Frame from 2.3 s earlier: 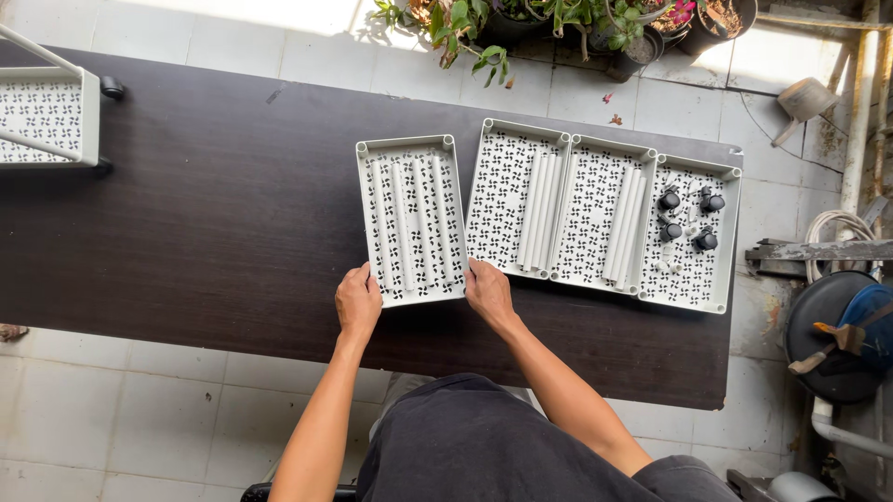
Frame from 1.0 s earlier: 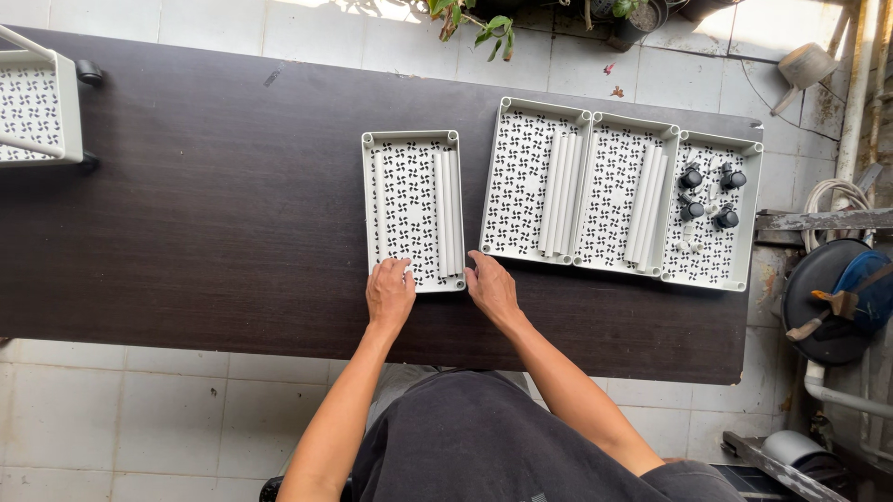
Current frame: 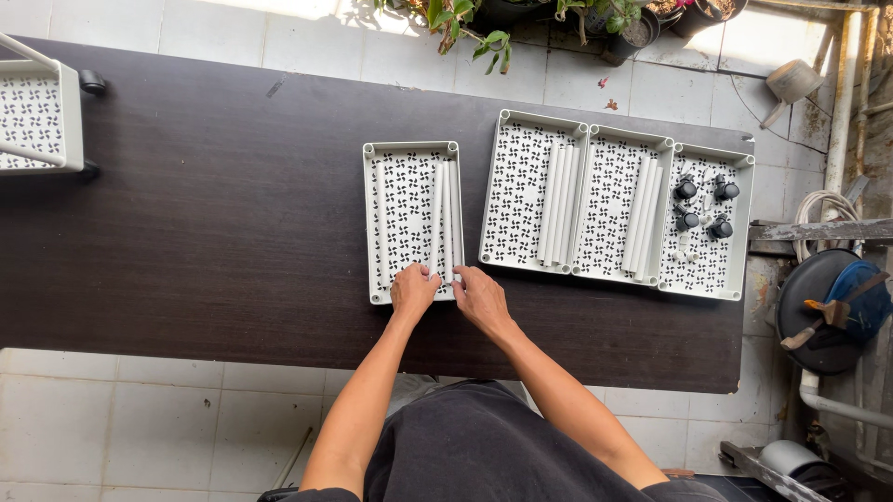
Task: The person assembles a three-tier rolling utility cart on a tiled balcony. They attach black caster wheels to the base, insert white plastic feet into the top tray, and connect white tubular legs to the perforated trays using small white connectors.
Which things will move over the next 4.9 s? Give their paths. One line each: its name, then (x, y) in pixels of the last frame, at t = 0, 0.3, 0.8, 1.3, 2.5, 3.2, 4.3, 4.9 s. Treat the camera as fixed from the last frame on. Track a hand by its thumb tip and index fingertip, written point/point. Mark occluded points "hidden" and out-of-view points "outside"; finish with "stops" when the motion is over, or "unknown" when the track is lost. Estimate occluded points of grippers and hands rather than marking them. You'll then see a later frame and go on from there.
white perforated tray holding caster wheels: (705, 222) (705, 222) (705, 222) (705, 222) (708, 205) (685, 260) (689, 273) (689, 273)
white tubular leg: (435, 220) (442, 220) (405, 221) stops
small white plastic connector: hidden hidden hidden hidden hidden (626, 305) (615, 336) (635, 330)
left hand: (437, 277)/(426, 274) (447, 280)/(436, 277) (482, 271)/(474, 269) (596, 278)/(587, 276) (656, 285)/(659, 281) (625, 324)/(623, 320) (613, 336)/(606, 331) (630, 331)/(622, 328)
right hand: (454, 283)/(456, 271) (452, 278)/(456, 267) (494, 282)/(497, 270) (628, 280)/(630, 272) (662, 262)/(672, 250) (628, 310)/(632, 299) (616, 343)/(618, 331) (640, 335)/(636, 325)

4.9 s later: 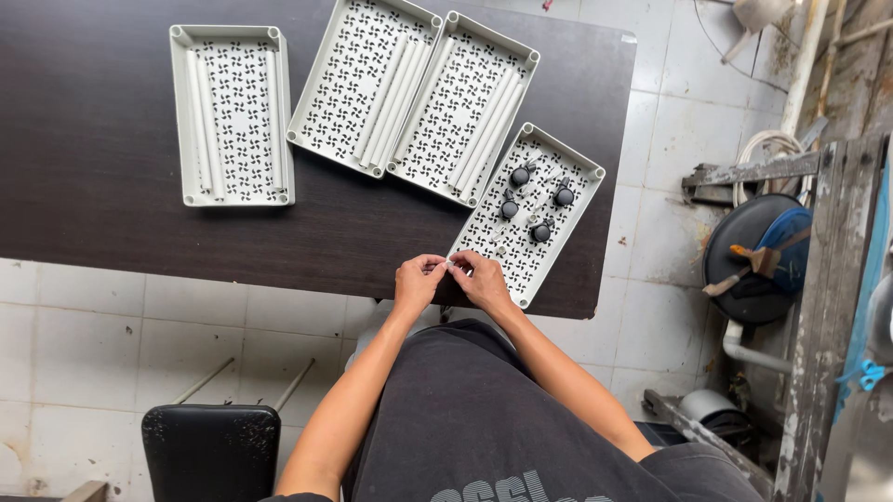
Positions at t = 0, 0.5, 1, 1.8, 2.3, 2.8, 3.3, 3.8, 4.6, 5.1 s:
white tubular leg: (274, 120) (274, 120) (274, 120) (274, 120) (274, 120) (274, 120) (274, 120) (268, 96) (346, 93) (342, 67)
small white plastic connector: (449, 262) (418, 245) (304, 201) (266, 179) (268, 181) (263, 188) stops
left hand: (444, 263)/(442, 260) (417, 250)/(417, 247) (316, 211)/(317, 210) (282, 188)/(285, 188) (284, 188)/(287, 190) (278, 174)/(277, 177) (266, 161)/(257, 151) (286, 159)/(279, 159) (350, 150)/(348, 146) (318, 139)/(318, 125)
right hand: (451, 268)/(453, 258) (423, 250)/(426, 244) (324, 210)/(329, 206) (295, 189)/(303, 189) (294, 190)/(303, 193) (292, 188)/(301, 187) (288, 171)/(304, 169) (278, 158)/(289, 146) (356, 138)/(366, 141) (334, 127)/(340, 123)

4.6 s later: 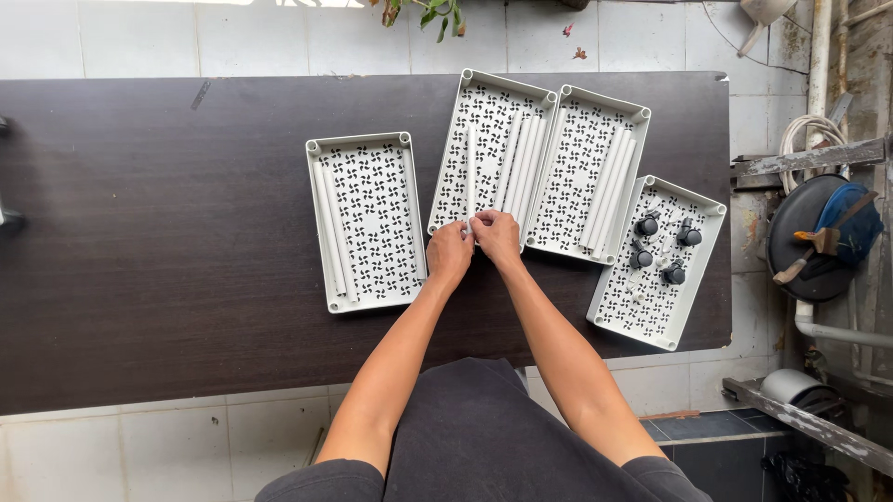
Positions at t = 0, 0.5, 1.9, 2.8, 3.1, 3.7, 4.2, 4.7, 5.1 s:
white tubular leg: (414, 213) (414, 213) (464, 170) stops
white tubular leg: (340, 233) (340, 233) (340, 233) (340, 233) (340, 233) (358, 208) (450, 161) (440, 167) (440, 167)
left hand: (473, 233)/(467, 227) (446, 230)/(441, 215) (459, 216)/(453, 210) (379, 242)/(366, 230) (356, 263)/(336, 250) (378, 251)/(371, 243) (453, 213)/(447, 201) (436, 209)/(429, 198) (355, 253)/(331, 235)
right hand: (472, 217)/(477, 216) (461, 215)/(462, 209) (461, 206)/(464, 205) (397, 225)/(402, 220) (356, 248)/(362, 244) (378, 242)/(381, 244) (453, 199)/(454, 200) (461, 197)/(464, 184) (368, 241)/(371, 233)

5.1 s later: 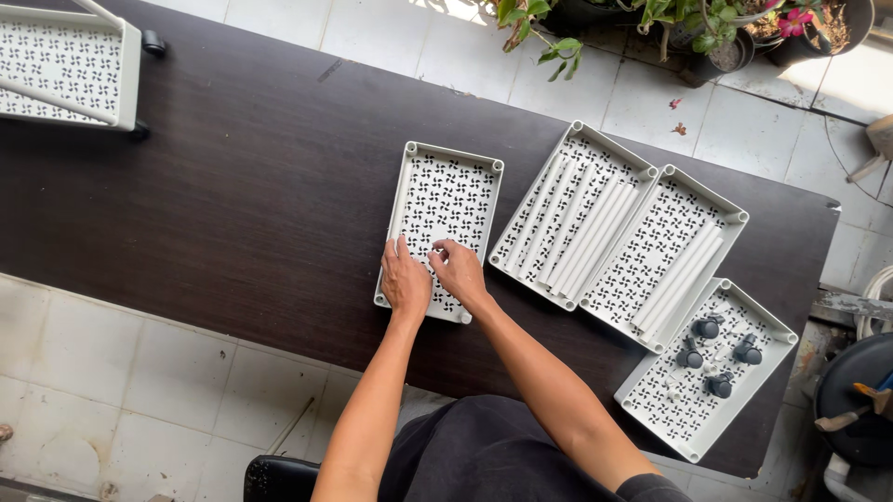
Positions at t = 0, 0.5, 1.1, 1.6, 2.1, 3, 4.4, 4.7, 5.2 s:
white tubular leg: (399, 213) (401, 236) (477, 229) (518, 225) (539, 220) (566, 241) stops
small white plastic connector: hidden hidden hidden hidden hidden hidden (713, 432) (717, 428) (579, 385)
left hand: (415, 261)/(399, 237) (405, 254)/(403, 254) (476, 242)/(471, 235) (508, 243)/(511, 231) (506, 251)/(518, 235) (476, 348)/(480, 334) (674, 420)/(678, 400) (679, 408)/(679, 395) (560, 367)/(557, 359)
right hand: (431, 254)/(436, 247) (407, 251)/(412, 252) (482, 240)/(485, 238) (516, 248)/(520, 242) (515, 255)/(521, 242) (496, 351)/(499, 340) (686, 410)/(684, 400) (681, 397)/(668, 389) (571, 367)/(567, 359)

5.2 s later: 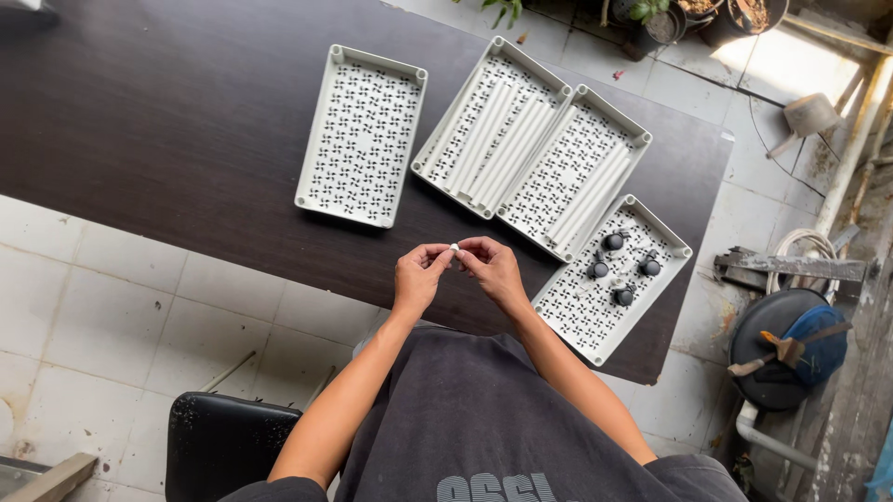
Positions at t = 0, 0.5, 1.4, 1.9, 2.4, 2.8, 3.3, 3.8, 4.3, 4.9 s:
small white plastic connector: (455, 247) (328, 218) (293, 204) (293, 202) (299, 208) (270, 209) stops
small white plastic connector: hidden hidden hidden hidden hidden hidden hidden hidden (578, 284) (564, 265)
left hand: (449, 252)/(449, 247) (325, 222)/(328, 220) (289, 205)/(295, 207) (290, 203)/(295, 205) (295, 206)/(293, 206) (370, 232)/(371, 229) (484, 273)/(483, 268) (558, 298)/(559, 282) (563, 295)/(561, 277) (568, 272)/(566, 260)
right hand: (460, 253)/(459, 248) (334, 218)/(337, 220) (303, 204)/(307, 206) (304, 204)/(310, 205) (305, 207)/(312, 205) (383, 228)/(387, 226) (489, 272)/(491, 270) (583, 288)/(590, 279) (586, 283)/(592, 279) (571, 272)/(566, 266)

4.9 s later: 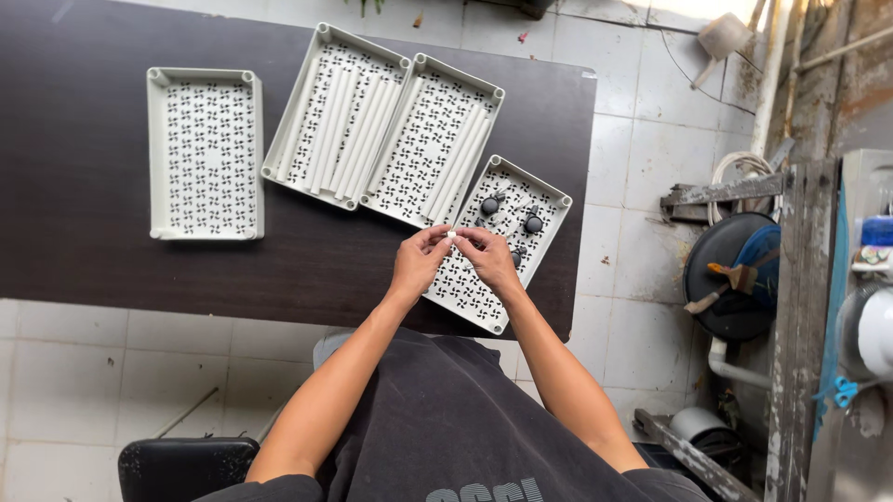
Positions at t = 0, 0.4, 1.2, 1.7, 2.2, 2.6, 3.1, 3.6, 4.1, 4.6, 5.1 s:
white perforated tray: (207, 155) (207, 155) (207, 155) (207, 155) (207, 155) (207, 155) (207, 155) (207, 155) (195, 186) (183, 175) (157, 183)
small white plastic connector: (452, 234) (405, 225) (263, 200) (205, 153) (201, 121) (196, 122) (182, 119) (194, 113) (194, 113) hidden hidden
left hand: (450, 240)/(451, 229) (389, 237)/(388, 229) (193, 198)/(198, 189) (114, 128)/(120, 124) (111, 90)/(121, 92) (107, 91)/(117, 96) (101, 93)/(106, 95) (238, 215)/(240, 209) (264, 235)/(263, 232) (199, 237)/(210, 229) (154, 247)/(155, 224)
right hand: (456, 240)/(454, 235) (402, 236)/(400, 225) (211, 192)/(216, 189) (139, 130)/(148, 129) (133, 96)/(145, 99) (120, 94)/(134, 101) (115, 100)/(124, 100) (247, 229)/(268, 229) (254, 247)/(269, 242) (204, 261)/(212, 238) (182, 273)/(165, 242)

